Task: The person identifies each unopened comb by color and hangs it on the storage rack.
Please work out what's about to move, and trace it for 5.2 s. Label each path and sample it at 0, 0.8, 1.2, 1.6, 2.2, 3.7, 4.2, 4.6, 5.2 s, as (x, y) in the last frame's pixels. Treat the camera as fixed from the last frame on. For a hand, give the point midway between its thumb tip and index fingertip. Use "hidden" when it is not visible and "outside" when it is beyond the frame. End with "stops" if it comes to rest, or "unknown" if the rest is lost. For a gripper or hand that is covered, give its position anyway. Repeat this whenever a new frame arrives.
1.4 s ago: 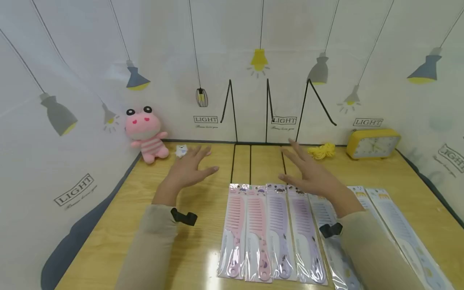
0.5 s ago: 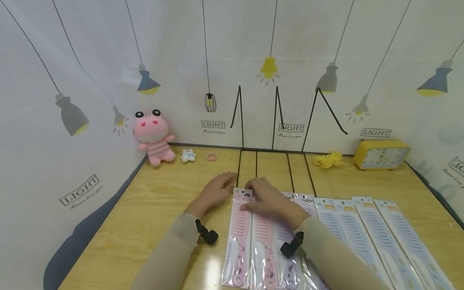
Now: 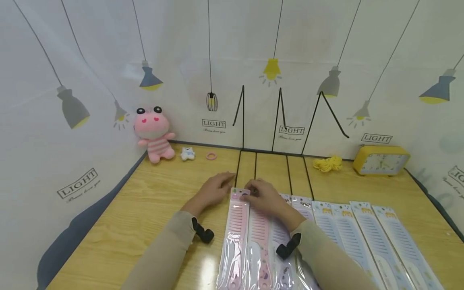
pink comb in clear packaging: (236, 237) (241, 220) (251, 205) (250, 173) (250, 164) (243, 152) (241, 137) (237, 130) (238, 130)
right hand: (242, 193) (252, 170) (264, 159) (263, 141) (245, 136) (239, 121) (242, 107) (243, 103) (245, 103)

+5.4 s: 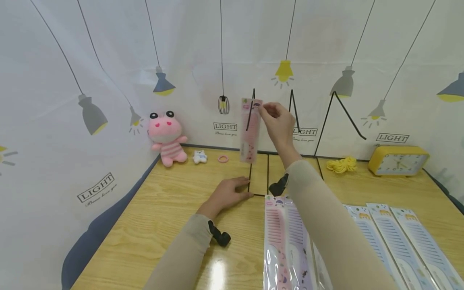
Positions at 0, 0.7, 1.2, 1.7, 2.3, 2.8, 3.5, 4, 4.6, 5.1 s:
right hand: (260, 109) (266, 134) (272, 158) (275, 175) (273, 187) (273, 200) (273, 200) (275, 199) (276, 195) (279, 188)

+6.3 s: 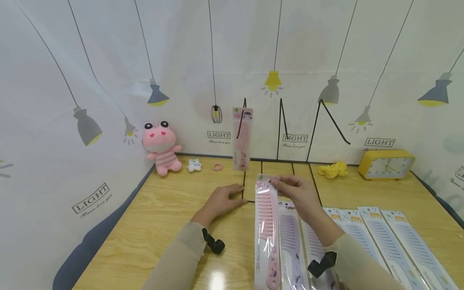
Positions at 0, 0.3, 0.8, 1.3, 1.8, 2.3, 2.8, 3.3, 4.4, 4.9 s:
pink comb in clear packaging: (267, 230) (267, 223) (264, 214) (261, 192) (261, 178) (255, 172) (252, 168) (250, 166) (241, 144) (239, 144)
right hand: (271, 180) (273, 175) (270, 170) (265, 160) (258, 150) (249, 143) (245, 138) (243, 135) (247, 116) (249, 119)

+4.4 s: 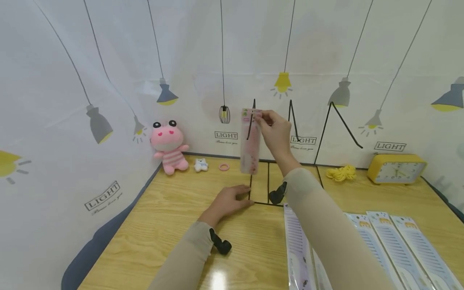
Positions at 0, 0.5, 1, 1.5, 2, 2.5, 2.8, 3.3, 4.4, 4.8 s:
right hand: (256, 117) (258, 120) (265, 130) (269, 138) (274, 144) (283, 154) (291, 164) (299, 185) (300, 200) (296, 202)

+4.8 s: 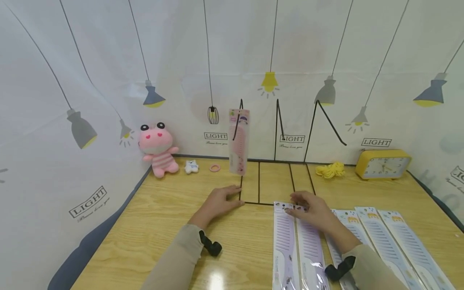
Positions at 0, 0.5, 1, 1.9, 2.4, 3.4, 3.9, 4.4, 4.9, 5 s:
purple comb in clear packaging: (285, 249) (285, 249) (282, 246) (281, 242) (283, 242) (286, 232) (285, 225) (282, 218) (281, 181) (281, 177)
right hand: (286, 200) (283, 207) (285, 206) (289, 199) (289, 198) (294, 183) (295, 178) (294, 172) (291, 157) (290, 153)

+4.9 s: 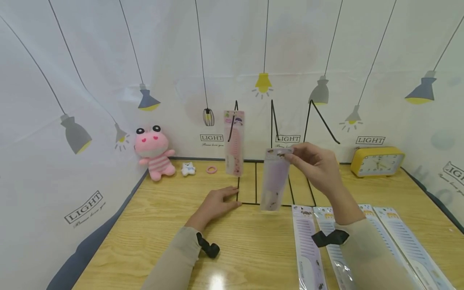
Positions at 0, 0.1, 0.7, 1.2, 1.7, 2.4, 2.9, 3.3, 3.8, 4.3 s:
purple comb in clear packaging: (276, 180) (275, 176) (276, 172) (278, 173) (277, 173) (275, 170) (269, 153) (268, 145) stops
right hand: (286, 156) (284, 152) (284, 146) (286, 144) (285, 144) (284, 142) (281, 128) (280, 121) (281, 121) (285, 125)

